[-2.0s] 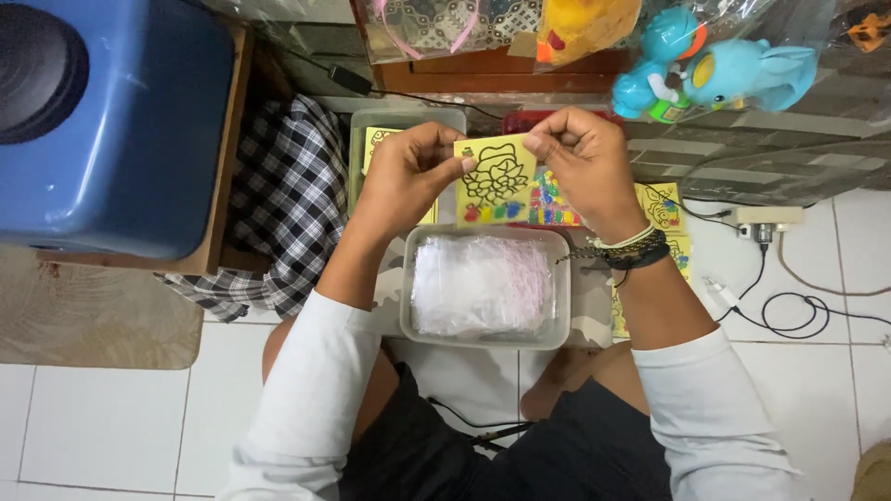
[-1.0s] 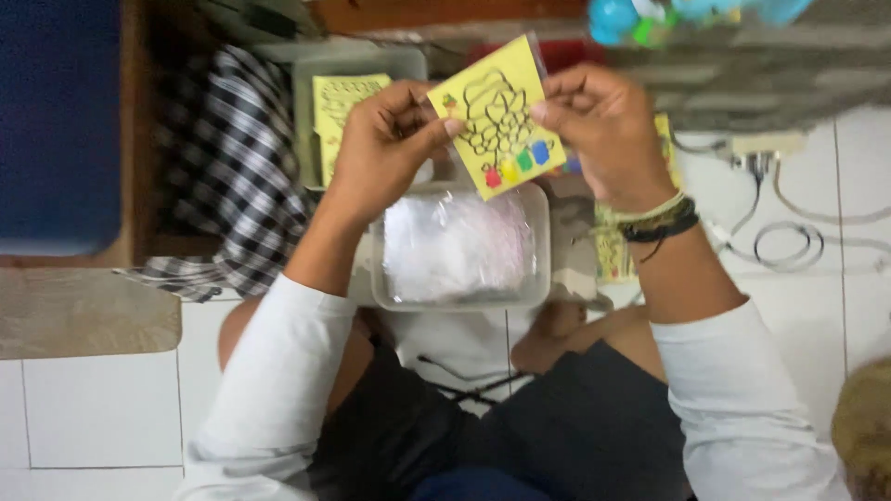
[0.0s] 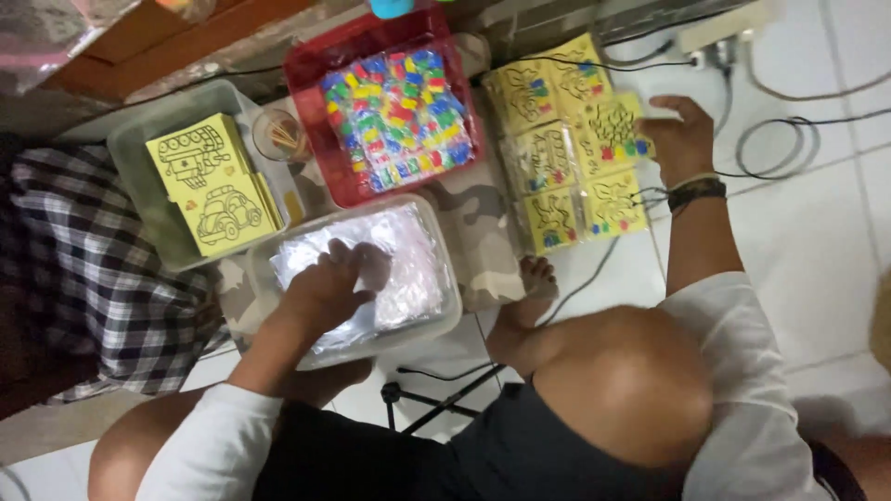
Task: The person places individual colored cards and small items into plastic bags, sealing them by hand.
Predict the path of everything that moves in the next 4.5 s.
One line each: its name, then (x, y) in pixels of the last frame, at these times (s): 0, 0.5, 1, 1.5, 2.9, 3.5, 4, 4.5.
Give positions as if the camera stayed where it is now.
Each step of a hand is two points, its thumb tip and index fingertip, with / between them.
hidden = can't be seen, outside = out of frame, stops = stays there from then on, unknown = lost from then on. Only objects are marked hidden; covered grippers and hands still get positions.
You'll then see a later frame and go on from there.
bagged yellow grape card: (615, 129) (583, 78) (570, 83) stops
clear plastic bag: hidden hidden hidden (308, 256) (221, 207) (40, 163) outside outside
left hand: (367, 295)/(359, 250) (379, 313)/(367, 248) (373, 294)/(361, 254) (319, 261)/(316, 253) (241, 226)/(226, 208) (85, 219)/(55, 213) (2, 237)/outside outside
right hand: (645, 125)/(651, 102) (614, 69)/(609, 71) (613, 68)/(615, 68) (471, 22)/(469, 11) (215, 202)/(191, 154) (249, 178)/(230, 163) (257, 200)/(271, 172) (254, 208)/(245, 169)

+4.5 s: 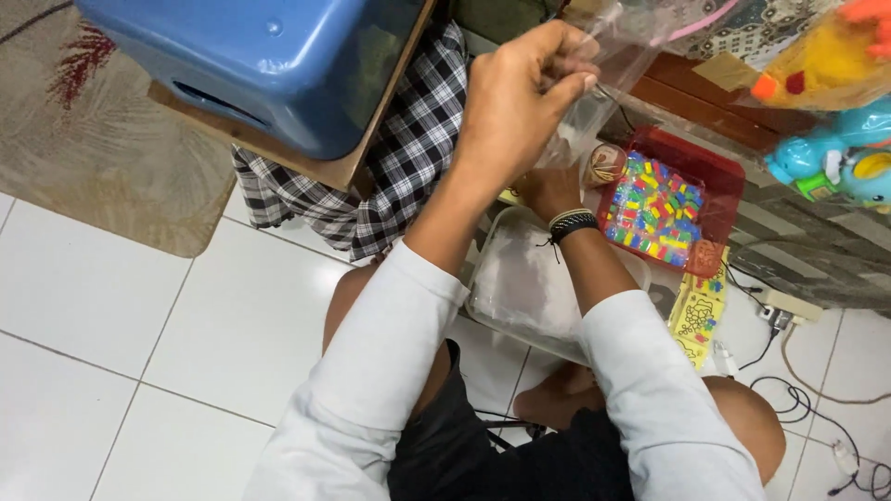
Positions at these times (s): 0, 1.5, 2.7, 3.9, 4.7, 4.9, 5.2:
clear plastic bag: (613, 67) (619, 86) (744, 184) (720, 160) (687, 113) (691, 114) (717, 120)
yellow car card: hidden (552, 185) outside (719, 177) (680, 129) (684, 129) (708, 142)
strip of colored packets: hidden hidden hidden hidden (682, 209) (738, 183) outside
left hand: (586, 83)/(587, 43) (600, 64)/(603, 37) (709, 184)/(717, 163) (680, 179)/(694, 164) (647, 136)/(657, 118) (651, 133)/(660, 118) (672, 147)/(680, 131)
right hand: (514, 169)/(534, 141) (582, 176)/(579, 161) (878, 149)/outside (774, 161)/(795, 160) (682, 214)/(676, 208) (763, 177)/(754, 172) outside

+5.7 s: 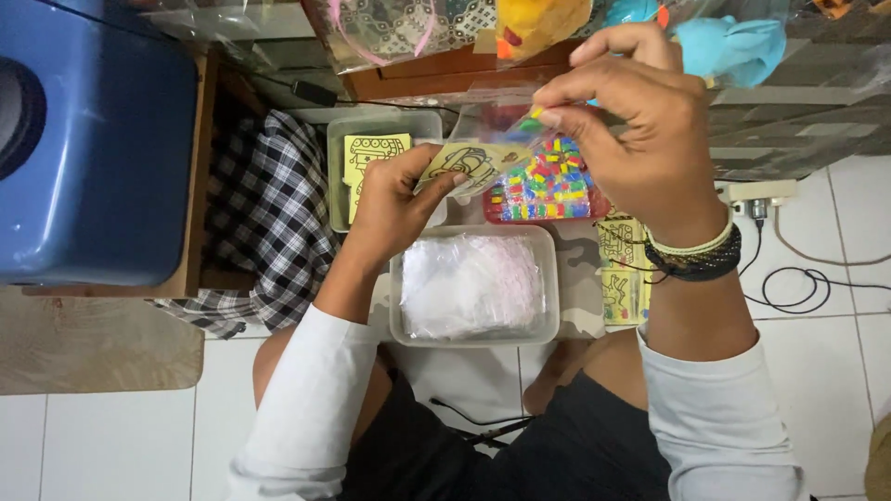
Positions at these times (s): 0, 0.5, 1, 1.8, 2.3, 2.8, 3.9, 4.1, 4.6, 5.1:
clear plastic bag: (480, 146) (476, 145) (471, 120) (294, 102) (283, 106) (302, 103) (398, 55) (451, 89) (504, 119) (494, 120)
yellow car card: (471, 168) (472, 170) (460, 147) (294, 106) (282, 109) (301, 106) (402, 101) (445, 119) (493, 145) (484, 146)
strip of colored packets: (530, 122) (493, 159) (482, 163) (313, 137) (301, 141) (317, 129) (428, 123) (466, 135) (515, 155) (503, 162)
wooden toothpick: hidden hidden hidden hidden hidden hidden (562, 10) (583, 36) (531, 89) (526, 91)
left hand: (459, 180)/(460, 162) (467, 185)/(470, 167) (443, 159)/(443, 143) (288, 133)/(269, 104) (276, 133)/(253, 103) (294, 127)/(266, 89) (394, 121)/(388, 107) (432, 133)/(425, 114) (479, 158)/(478, 138) (473, 160)/(473, 139)
right hand: (552, 110)/(545, 106) (520, 124)/(509, 98) (559, 73)/(565, 52) (347, 183)/(347, 181) (366, 191)/(365, 189) (369, 175)/(371, 173) (558, 53)/(560, 32) (606, 28)/(624, 19) (551, 73)/(566, 50) (551, 70)/(570, 51)

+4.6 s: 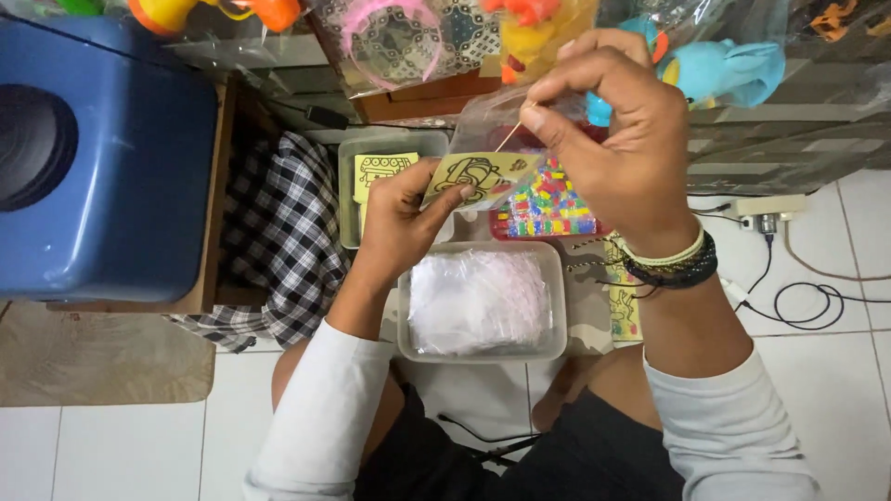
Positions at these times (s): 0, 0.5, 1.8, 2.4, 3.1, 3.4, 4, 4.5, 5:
clear plastic bag: (490, 156) (484, 157) (468, 169) (482, 174) (483, 171) (479, 176) (472, 189) (470, 206) (479, 207)
yellow car card: (480, 180) (475, 180) (467, 190) (476, 207) (484, 199) (480, 204) (468, 201) (469, 209) (479, 207)
strip of colored packets: (501, 189) (488, 196) (489, 208) (492, 230) (507, 216) (502, 221) (484, 212) (489, 221) (503, 226)
left hand: (467, 192)/(465, 173) (461, 194)/(461, 174) (455, 178)/(450, 153) (438, 172)/(420, 117) (464, 186)/(466, 162) (462, 189)/(465, 163) (447, 187)/(455, 168) (448, 189)/(451, 178) (445, 185)/(442, 181)
right hand: (528, 120)/(540, 102) (528, 116)/(544, 102) (495, 148)/(495, 143) (522, 147)/(513, 167) (529, 165)/(543, 112) (504, 180)/(503, 157) (504, 184)/(505, 158) (497, 188)/(504, 176) (509, 164)/(515, 160)

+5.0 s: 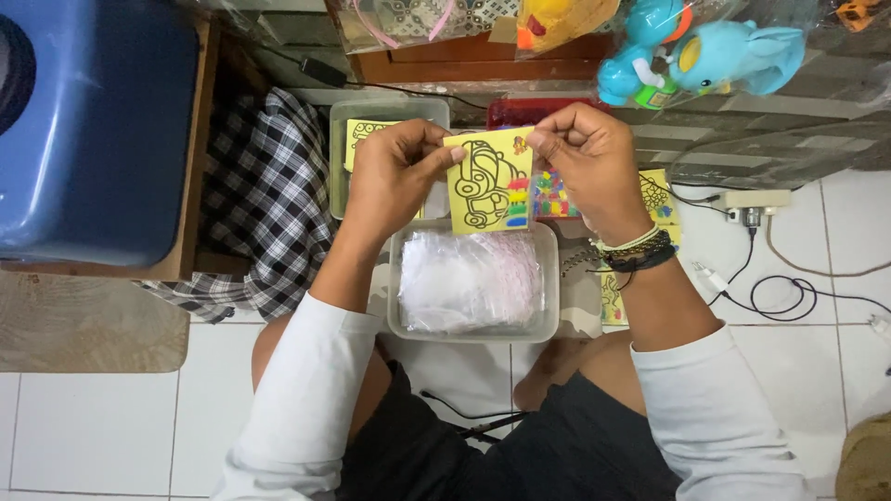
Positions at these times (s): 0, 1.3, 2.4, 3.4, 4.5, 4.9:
clear plastic bag: (490, 181) (733, 202) (659, 243) stops
yellow car card: (490, 181) (733, 202) (659, 243) stops
strip of colored packets: (517, 202) (759, 210) (680, 249) (680, 249) (680, 249) hidden
clear plastic bag: hidden hidden (446, 280) (475, 201) (481, 179) (399, 116)
left hand: (458, 155)/(454, 151) (465, 275)/(476, 242) (431, 323)/(452, 268) (461, 241)/(444, 161) (478, 215)/(478, 194) (410, 160)/(407, 145)
right hand: (528, 136)/(533, 133) (762, 196)/(771, 191) (688, 240)/(700, 234) (503, 205)/(504, 192) (494, 218)/(498, 195) (544, 149)/(543, 143)

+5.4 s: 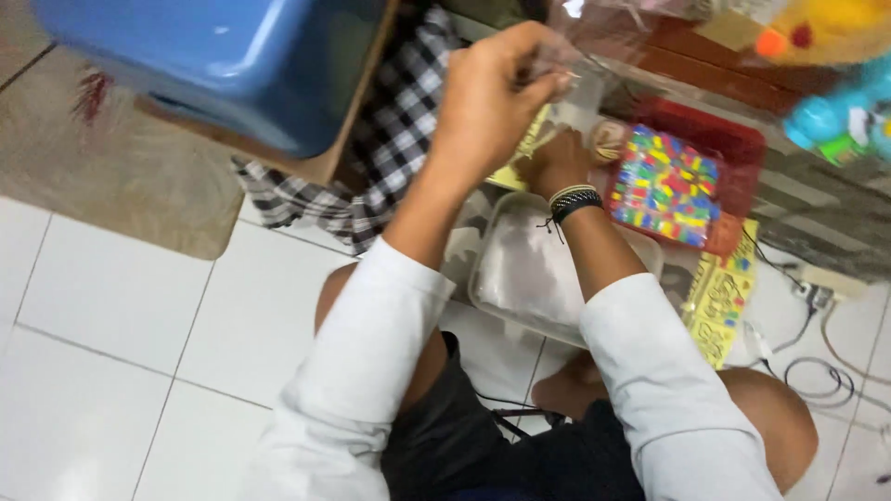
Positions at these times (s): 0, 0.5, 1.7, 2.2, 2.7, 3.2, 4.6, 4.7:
clear plastic bag: (592, 35) (570, 38) (653, 161) (666, 156) (653, 159) (655, 167) (628, 125) (626, 126)
yellow tank card: (515, 167) (555, 127) (729, 142) (652, 170) (634, 180) (635, 190) (615, 139) (611, 139)
left hand: (562, 86)/(567, 58) (533, 70)/(537, 40) (648, 170)/(652, 158) (655, 163)/(662, 147) (662, 154)/(669, 137) (656, 172)/(676, 137) (599, 136)/(597, 117) (598, 135)/(598, 116)
right hand: (525, 162)/(547, 153) (581, 138)/(584, 113) (781, 118)/(794, 116) (708, 142)/(719, 131) (692, 164)/(702, 155) (716, 155)/(725, 133) (694, 192)/(694, 183) (710, 184)/(709, 177)

